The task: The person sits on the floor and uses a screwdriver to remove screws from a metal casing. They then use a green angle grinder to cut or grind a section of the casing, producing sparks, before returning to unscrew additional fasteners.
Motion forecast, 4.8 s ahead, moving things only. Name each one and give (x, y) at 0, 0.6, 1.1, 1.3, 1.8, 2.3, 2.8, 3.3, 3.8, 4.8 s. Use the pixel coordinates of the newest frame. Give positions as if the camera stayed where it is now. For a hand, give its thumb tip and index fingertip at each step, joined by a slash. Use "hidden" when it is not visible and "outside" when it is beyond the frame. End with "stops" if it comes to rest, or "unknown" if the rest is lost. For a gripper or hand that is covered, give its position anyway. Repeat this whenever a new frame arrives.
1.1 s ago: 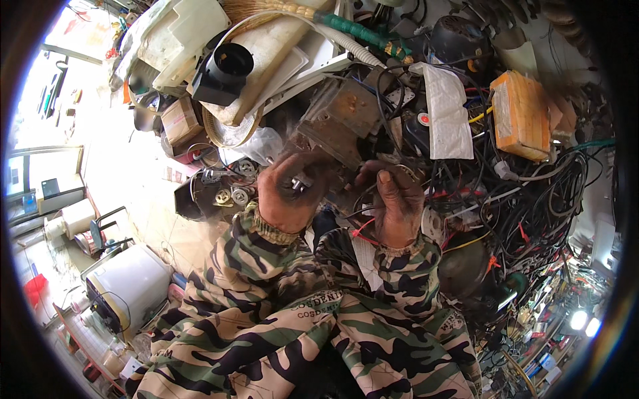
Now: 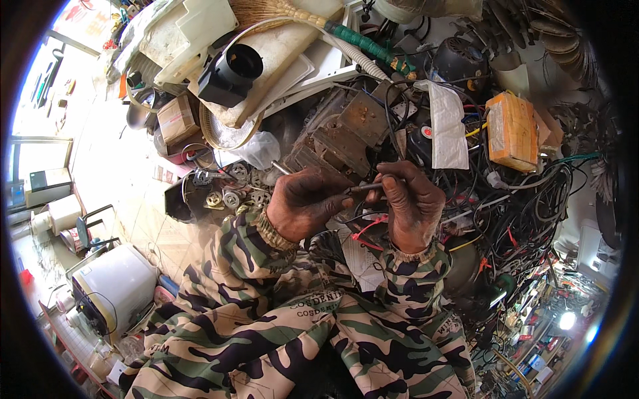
short dark metal rod: (365, 187) (361, 188) (356, 194) (352, 203) (351, 212) (350, 206) (351, 206) (366, 205) (365, 201) (347, 208)
left hand: (346, 203)/(348, 188) (343, 197)/(347, 185) (340, 192)/(344, 179) (339, 197)/(344, 187) (338, 208)/(339, 194) (334, 196)/(342, 186) (333, 188)/(339, 182) (331, 193)/(339, 180) (338, 196)/(345, 183) (322, 201)/(329, 193)
right hand: (388, 180)/(382, 170) (384, 189)/(379, 184) (371, 200)/(365, 194) (359, 212)/(357, 200) (359, 221)/(359, 209) (358, 222)/(362, 205) (361, 218)/(367, 211) (381, 219)/(382, 203) (376, 214)/(378, 200) (358, 221)/(359, 206)

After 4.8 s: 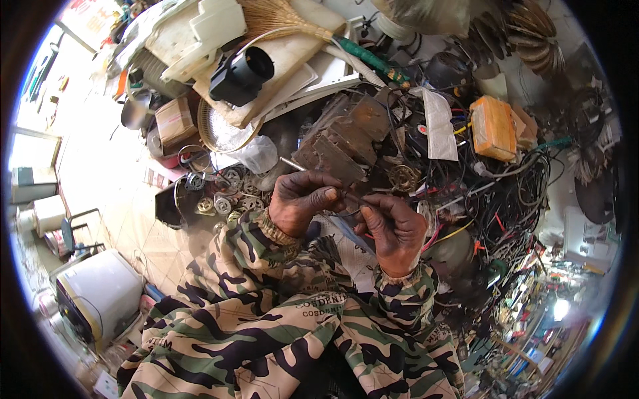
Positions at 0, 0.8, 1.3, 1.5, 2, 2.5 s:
short dark metal rod: (354, 199) (331, 262) (266, 290) (237, 306) (198, 316) (176, 298)
left hand: (331, 192)/(336, 185) (302, 259)/(310, 244) (247, 293)/(250, 278) (225, 311)/(224, 297) (193, 321)/(189, 311) (168, 303)/(167, 293)
right hand: (366, 210)/(366, 196) (344, 270)/(342, 260) (278, 297)/(277, 290) (247, 314)/(247, 308) (207, 320)/(207, 315) (178, 299)/(182, 297)

